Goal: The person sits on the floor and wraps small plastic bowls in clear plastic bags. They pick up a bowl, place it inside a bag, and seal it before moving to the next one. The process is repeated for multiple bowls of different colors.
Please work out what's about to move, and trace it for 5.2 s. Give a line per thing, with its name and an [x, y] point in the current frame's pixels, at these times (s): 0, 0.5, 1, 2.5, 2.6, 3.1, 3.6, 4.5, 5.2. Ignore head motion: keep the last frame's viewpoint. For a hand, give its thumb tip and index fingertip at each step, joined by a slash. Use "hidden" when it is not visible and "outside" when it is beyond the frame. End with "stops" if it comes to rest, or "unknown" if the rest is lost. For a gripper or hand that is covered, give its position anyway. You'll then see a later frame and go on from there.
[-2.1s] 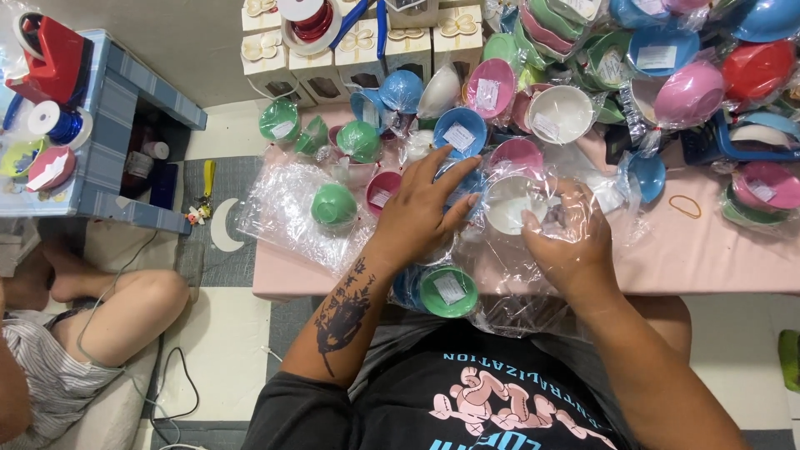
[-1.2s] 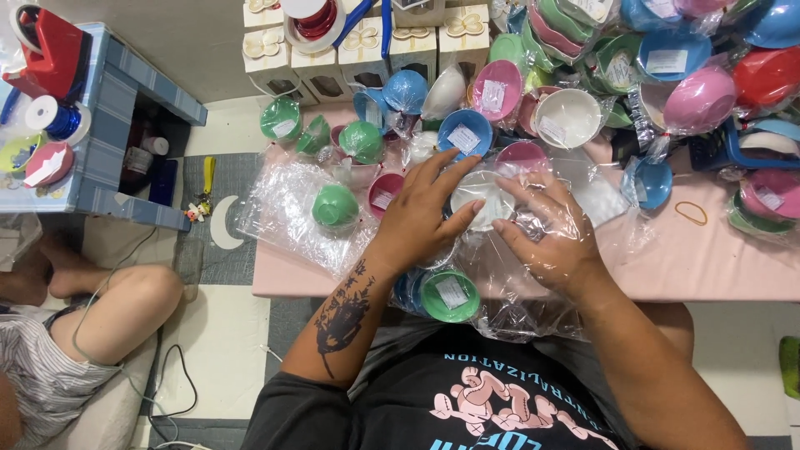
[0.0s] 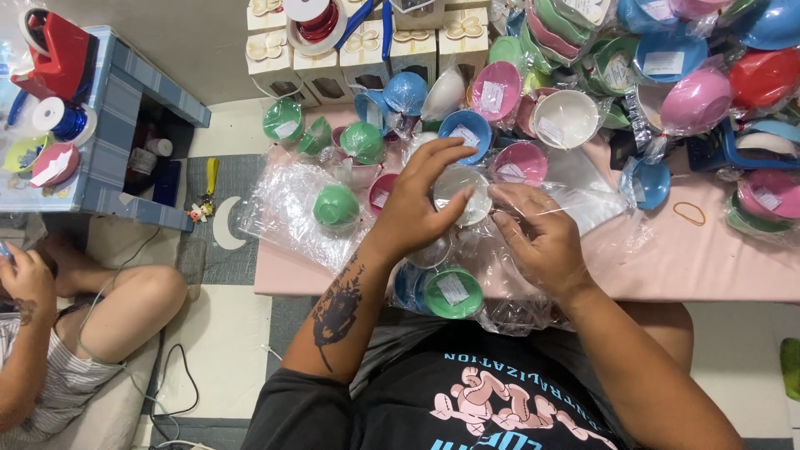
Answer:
white plastic bowl: [460, 195] [457, 196] [467, 194] [494, 217] [492, 217] [493, 220] [502, 227] [511, 238] [513, 233]
blue plastic bowl: hidden hidden hidden [466, 208] [462, 207] [468, 211] [477, 217] [483, 225] [483, 222]
green plastic bowl: [452, 292] [452, 292] [452, 292] [476, 310] [470, 307] [470, 305] [483, 305] [490, 314] [494, 314]
left hand: [469, 193]/[476, 153] [460, 195]/[463, 159] [464, 191]/[474, 156] [468, 230]/[435, 179] [467, 233]/[440, 186] [436, 204]/[449, 178] [449, 198]/[444, 171] [448, 200]/[444, 181] [454, 198]/[450, 196]
right hand: [496, 216]/[490, 191] [485, 220]/[486, 183] [495, 214]/[498, 178] [476, 227]/[494, 203] [479, 223]/[489, 203] [476, 229]/[483, 221] [489, 236]/[488, 228] [508, 249]/[514, 205] [499, 242]/[512, 233]

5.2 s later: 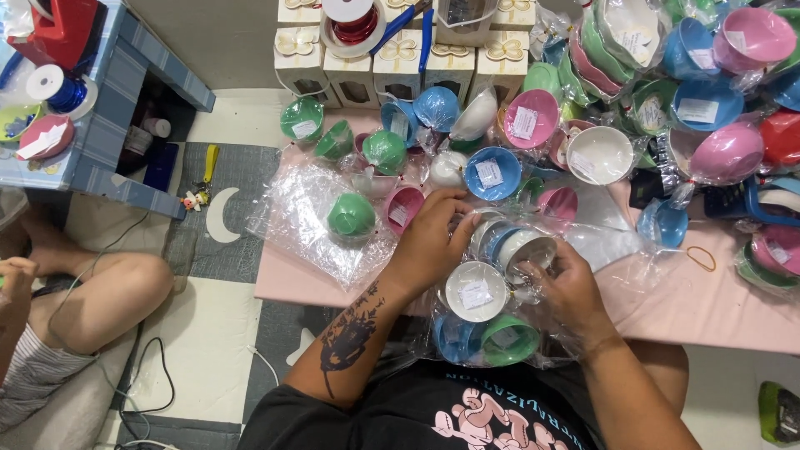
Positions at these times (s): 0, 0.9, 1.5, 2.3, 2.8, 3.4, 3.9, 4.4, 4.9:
large clear plastic bag: [515, 290] [516, 288] [516, 280] [535, 281] [540, 282] [542, 282] [541, 283] [545, 286] [532, 285]
white plastic bowl: [529, 257] [529, 257] [519, 239] [535, 238] [537, 247] [547, 243] [542, 243] [551, 268] [517, 274]
blue plastic bowl: [500, 244] [502, 241] [502, 236] [502, 229] [505, 240] [508, 244] [506, 240] [513, 245] [519, 234]
left hand: [475, 218]/[469, 214] [475, 207]/[482, 194] [487, 221]/[503, 197] [498, 238]/[516, 203] [502, 288]/[523, 235] [506, 285]/[512, 218] [505, 286]/[505, 219] [521, 303]/[503, 216] [515, 258]/[542, 241]
right hand: [515, 266]/[526, 257] [513, 269]/[522, 254] [508, 242]/[522, 219] [530, 245]/[548, 224] [538, 248]/[558, 221] [551, 248]/[570, 233] [549, 246]/[562, 229] [559, 265]/[575, 242] [539, 285]/[540, 253]

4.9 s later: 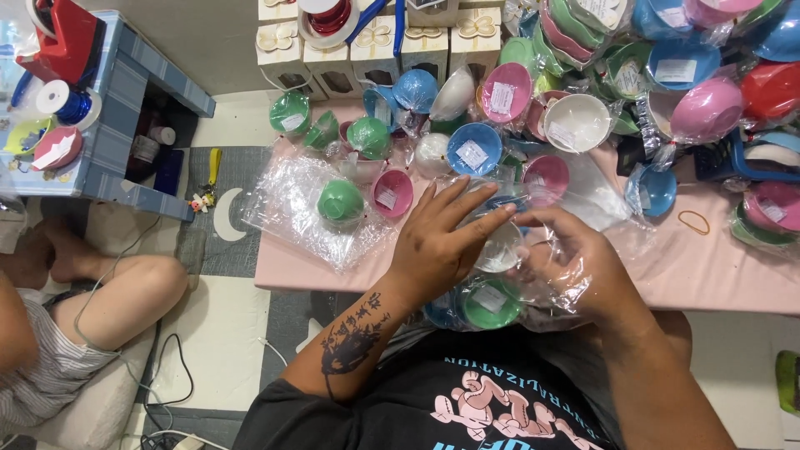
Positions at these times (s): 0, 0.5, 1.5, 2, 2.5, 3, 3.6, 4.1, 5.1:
large clear plastic bag: [512, 256] [501, 257] [483, 251] [474, 252] [488, 240] [494, 243] [488, 250] [486, 244] [480, 244]
white plastic bowl: [498, 246] hidden hidden [445, 239] [470, 232] [485, 233] [449, 236] [454, 233] [448, 229]
blue plastic bowl: [494, 206] [492, 214] [459, 218] [455, 206] [474, 198] [489, 201] [473, 205] [472, 201] [464, 199]
green plastic bowl: [491, 301] [480, 297] [470, 289] [474, 292] [495, 284] [503, 283] [475, 290] [469, 284] [460, 288]
left hand: [492, 229]/[515, 211] [488, 234]/[499, 206] [466, 223]/[476, 169] [424, 278]/[403, 217] [463, 280]/[423, 212] [462, 280]/[436, 223] [463, 268]/[446, 204] [443, 240]/[453, 200] [457, 225]/[456, 198]
right hand: [521, 257]/[522, 226] [495, 260]/[492, 240] [527, 281]/[485, 232] [488, 257]/[489, 227] [497, 247]/[502, 215] [512, 240]/[517, 216] [499, 237]/[484, 229] [507, 222]/[493, 201] [503, 217]/[489, 192]

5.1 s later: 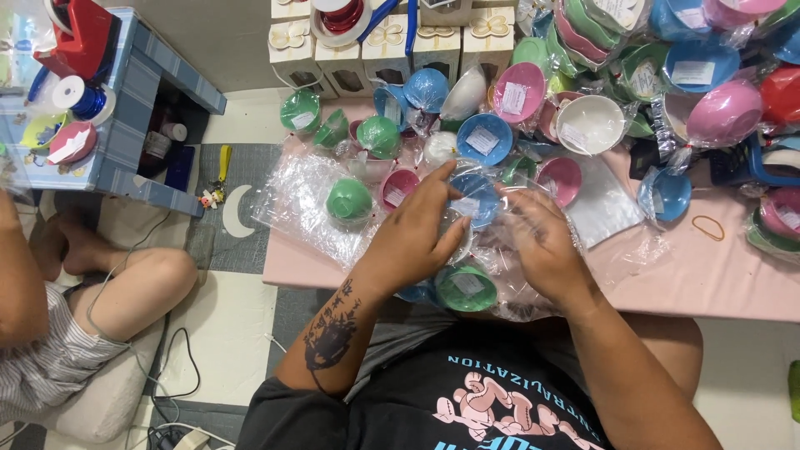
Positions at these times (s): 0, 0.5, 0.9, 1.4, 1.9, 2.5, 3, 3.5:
large clear plastic bag: [488, 244] [483, 243] [482, 240] [487, 247] [475, 246] [477, 247] [456, 243] [467, 239]
white plastic bowl: [455, 228] [452, 227] hidden hidden hidden hidden [423, 239] [434, 224]
blue plastic bowl: [472, 199] [456, 184] [450, 182] [456, 189] [457, 192] [454, 195] [462, 199] [475, 187]
green plastic bowl: [466, 288] [462, 284] [446, 284] [446, 284] [446, 284] [445, 282] [446, 287] [460, 277]
left hand: [464, 224]/[464, 197] [483, 235]/[476, 163] [449, 221]/[475, 163] [465, 216]/[474, 169] [460, 223]/[477, 178] [453, 213]/[470, 167] [386, 265]/[372, 219] [432, 298]/[401, 239]
right hand: [511, 217]/[497, 192] [518, 226]/[486, 194] [516, 260]/[505, 264] [546, 262]/[507, 239] [484, 269]/[466, 245] [472, 285]/[469, 262] [464, 282]/[473, 243] [468, 260]/[490, 244]

